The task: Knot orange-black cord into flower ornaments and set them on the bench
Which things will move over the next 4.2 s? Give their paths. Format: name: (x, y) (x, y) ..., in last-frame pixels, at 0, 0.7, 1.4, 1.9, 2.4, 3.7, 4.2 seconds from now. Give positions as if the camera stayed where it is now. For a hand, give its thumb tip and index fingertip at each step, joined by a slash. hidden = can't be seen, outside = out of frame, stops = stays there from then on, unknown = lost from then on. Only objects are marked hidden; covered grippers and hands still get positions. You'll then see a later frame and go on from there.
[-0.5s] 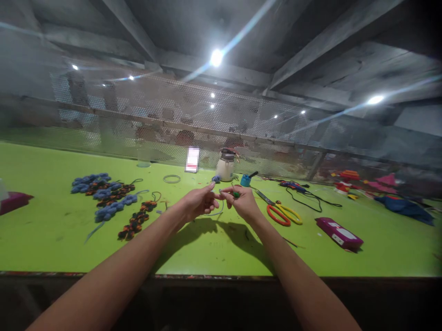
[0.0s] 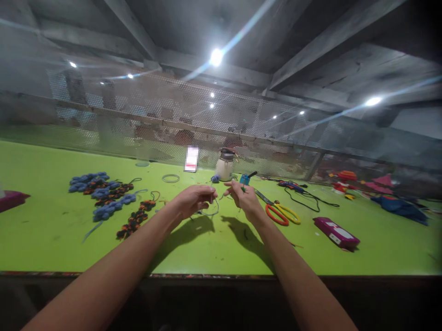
green-handled crochet hook: (242, 189) (232, 199) (234, 195) (234, 192) (228, 192) stops
left hand: (216, 191)/(216, 194) (213, 193)/(217, 195) (221, 196)/(225, 200) (215, 186)/(217, 195) (212, 183)/(215, 194) (214, 186)/(216, 197) (209, 186)/(209, 196)
right hand: (231, 182)/(223, 190) (217, 199)/(219, 208) (221, 194)/(225, 204) (225, 194)/(224, 189) (224, 194)/(218, 189) (220, 196)/(220, 205) (223, 194)/(220, 199)

